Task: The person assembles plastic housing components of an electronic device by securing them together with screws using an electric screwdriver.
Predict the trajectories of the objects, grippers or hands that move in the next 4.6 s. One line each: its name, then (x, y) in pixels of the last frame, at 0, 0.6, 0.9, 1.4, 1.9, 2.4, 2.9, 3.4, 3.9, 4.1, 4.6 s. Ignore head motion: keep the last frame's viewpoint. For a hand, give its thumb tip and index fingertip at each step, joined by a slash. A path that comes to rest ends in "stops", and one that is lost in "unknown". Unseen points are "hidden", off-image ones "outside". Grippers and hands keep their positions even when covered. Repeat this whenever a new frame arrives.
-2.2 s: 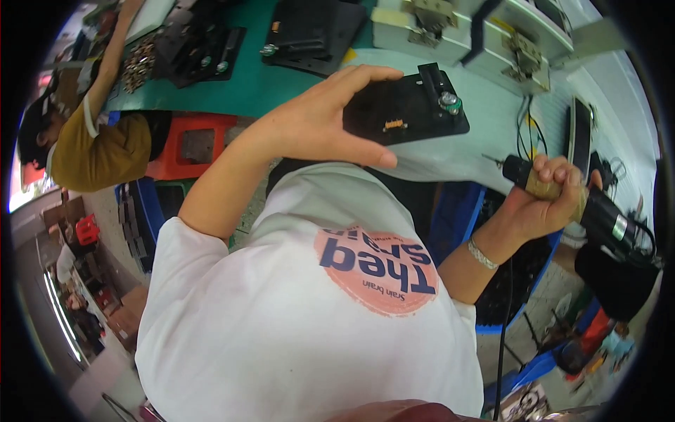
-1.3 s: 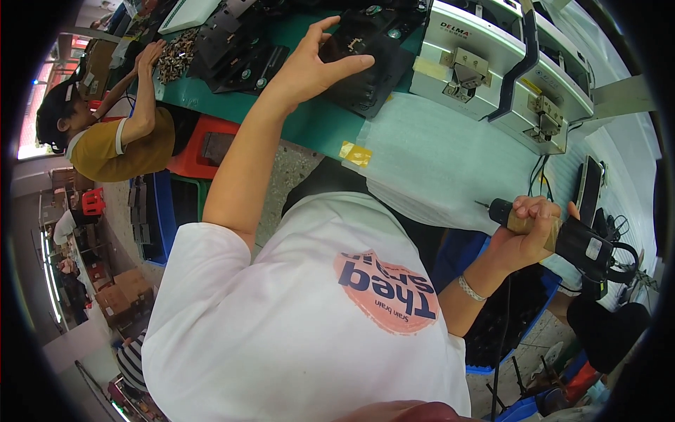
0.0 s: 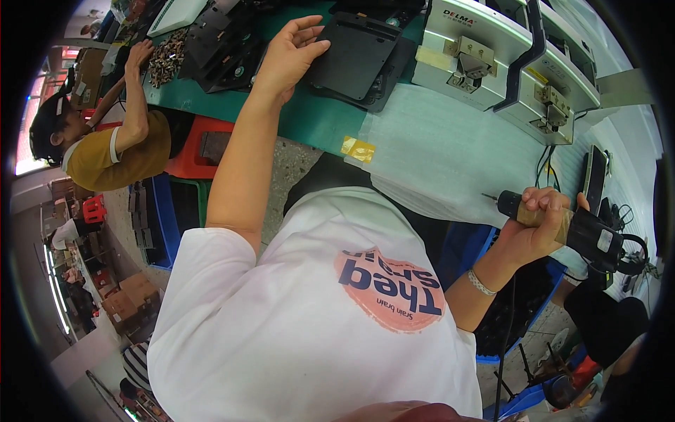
black electric screwdriver with taped grip: (567, 227) (567, 226) (567, 226) (568, 227) (565, 226) (572, 230) (604, 130) (588, 100) (558, 55) (506, 56) (583, 182)
black plastic housing plate: (353, 58) (356, 48) (369, 58) (373, 56) (361, 64) stops
black plastic housing plate: hidden hidden hidden hidden hidden hidden (337, 40) (435, 168) (432, 160) (433, 157) (436, 150)
left hand: (332, 44)/(321, 18) (332, 34)/(316, 6) (358, 55)/(347, 23) (382, 108)/(375, 57) (310, 42)/outside outside (322, 89)/outside (417, 211)/(457, 142) (417, 200)/(451, 142) (419, 199)/(449, 146) (428, 206)/(451, 182)
right hand: (556, 200)/(577, 191) (558, 200)/(579, 191) (558, 200)/(579, 191) (561, 200)/(581, 191) (558, 205)/(580, 193) (563, 203)/(590, 192) (592, 89)/(606, 83) (567, 65)/(569, 56) (506, 17)/outside outside (574, 167)/(591, 121)

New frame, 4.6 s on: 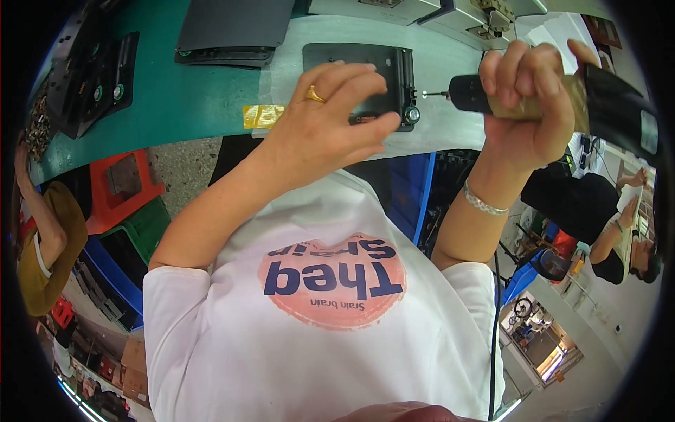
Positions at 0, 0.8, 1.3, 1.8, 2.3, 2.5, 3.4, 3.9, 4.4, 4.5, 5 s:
black electric screwdriver with taped grip: (570, 103) (539, 110) (527, 106) (526, 112) (535, 115) (535, 120) (564, 22) outside (562, 125) (553, 138) (543, 144)
left hand: (367, 149)/(390, 116) (379, 137)/(406, 126) (379, 137)/(409, 128) (380, 137)/(409, 127) (386, 138)/(410, 126) (388, 137)/(411, 124) (390, 134)/(413, 121) (388, 138)/(411, 122) (384, 141)/(396, 109) (382, 139)/(403, 111) (382, 139)/(408, 114)
right hand: (557, 87)/(572, 40) (515, 90)/(544, 47) (489, 74)/(537, 54) (488, 88)/(541, 65) (490, 89)/(543, 63) (484, 88)/(538, 62) outside unknown

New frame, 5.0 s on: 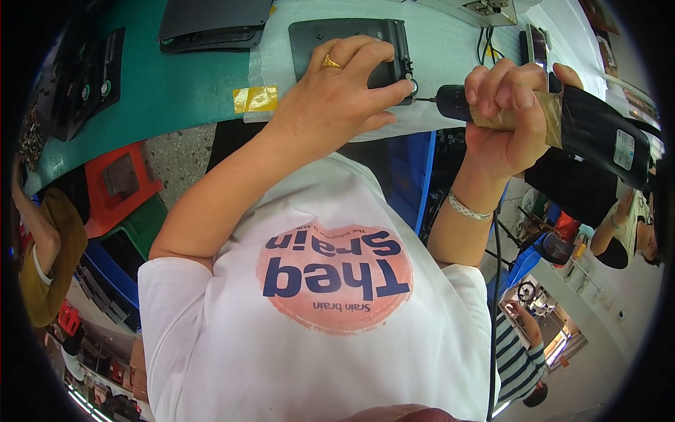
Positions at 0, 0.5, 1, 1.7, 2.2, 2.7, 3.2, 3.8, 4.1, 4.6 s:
black electric screwdriver with taped grip: (551, 118) (542, 102) (542, 127) (545, 113) (545, 101) (607, 82) (598, 59) (579, 93) (531, 93) (516, 84)
left hand: (380, 118)/(406, 91) (380, 118)/(407, 92) (380, 120)/(406, 93) (380, 120)/(406, 92) (380, 117)/(403, 90) (370, 122)/(403, 107) (373, 123)/(402, 104) (338, 121)/(349, 95) (339, 121)/(362, 101) (340, 120)/(360, 101)
right hand: (524, 88)/(559, 55) (505, 75)/(548, 34) (511, 93)/(557, 83) (507, 65)/(551, 57) (492, 60)/(538, 43) (592, 35)/(621, 58) unknown

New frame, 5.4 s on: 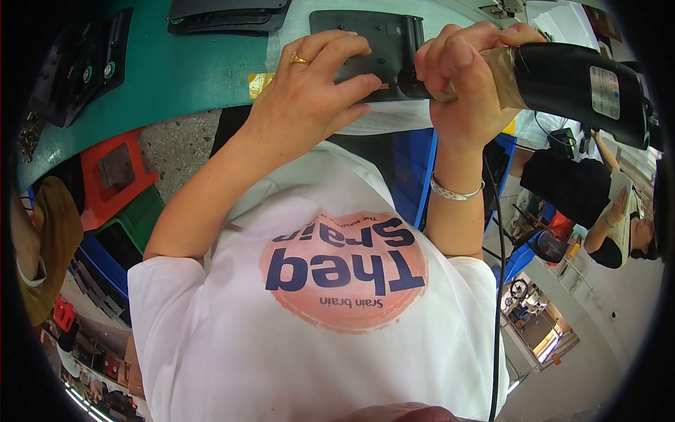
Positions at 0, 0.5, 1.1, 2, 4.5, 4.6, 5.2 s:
black electric screwdriver with taped grip: (519, 77) (512, 83) (606, 112) (596, 42) (502, 51) (502, 61) (525, 76)
left hand: (356, 108)/(374, 85) (357, 112)/(382, 86) (352, 120)/(373, 94) (347, 114)/(362, 86) (364, 84)/(380, 34) (364, 85)/(381, 34) (364, 79)/(401, 4)
right hand: (465, 52)/(503, 22) (432, 56)/(477, 21) (592, 67)/(618, 75) unknown

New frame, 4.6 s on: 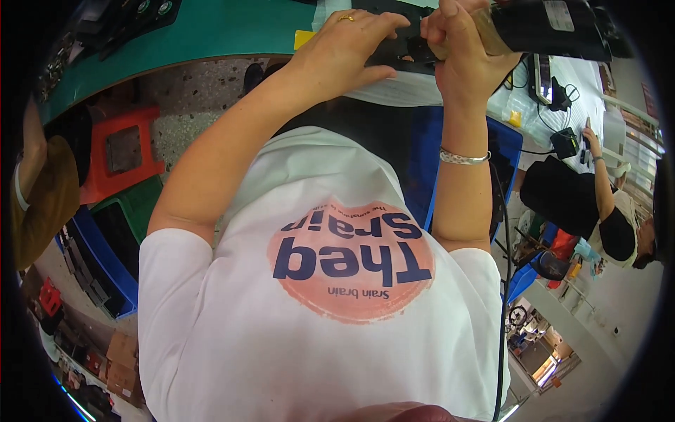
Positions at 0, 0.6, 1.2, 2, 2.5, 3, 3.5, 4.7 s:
black electric screwdriver with taped grip: (501, 28) (521, 47) (565, 121) (532, 86) (532, 91) (532, 76) (500, 80) (545, 131)
black plastic housing plate: (388, 38) (396, 38) (409, 40) outside outside stops
left hand: (387, 68)/(405, 23) (388, 63)/outside (392, 85)/outside (327, 2)/outside outside (361, 15)/outside (443, 98)/(449, 62) (502, 126)/(512, 99)
right hand: (483, 9)/outside (486, 15)/(522, 1) (557, 95)/(564, 93) (511, 56)/(538, 55) (508, 58)/(535, 58) (523, 67)/(507, 34) (497, 98)/(523, 69) (554, 99)/(564, 86)

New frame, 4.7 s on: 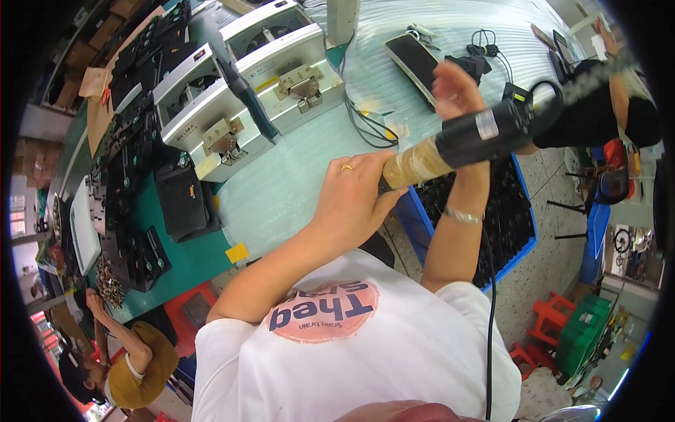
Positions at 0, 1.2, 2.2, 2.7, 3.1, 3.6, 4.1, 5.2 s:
black electric screwdriver with taped grip: (454, 148) (381, 125) (272, 61) (243, 77) (216, 89) (213, 105) (316, 149) (302, 167)
black plastic housing plate: hidden hidden (259, 239) (282, 208) (281, 206) (282, 206) (282, 204) (285, 200)
left hand: (401, 193)/(393, 158) (115, 244)/(80, 242) (280, 277)/(231, 220) (302, 241)/(272, 190) (299, 241)/(271, 192) (300, 240)/(276, 197) (324, 235)/(323, 216) (322, 225)/(324, 209)
right hand: (438, 102)/(446, 65) (375, 112)/(374, 63) (252, 51)/(238, 4) (234, 76)/(225, 95) (175, 111)/(185, 46) (169, 119)/(165, 66) (319, 148)/(272, 102) (281, 171)/(283, 123)

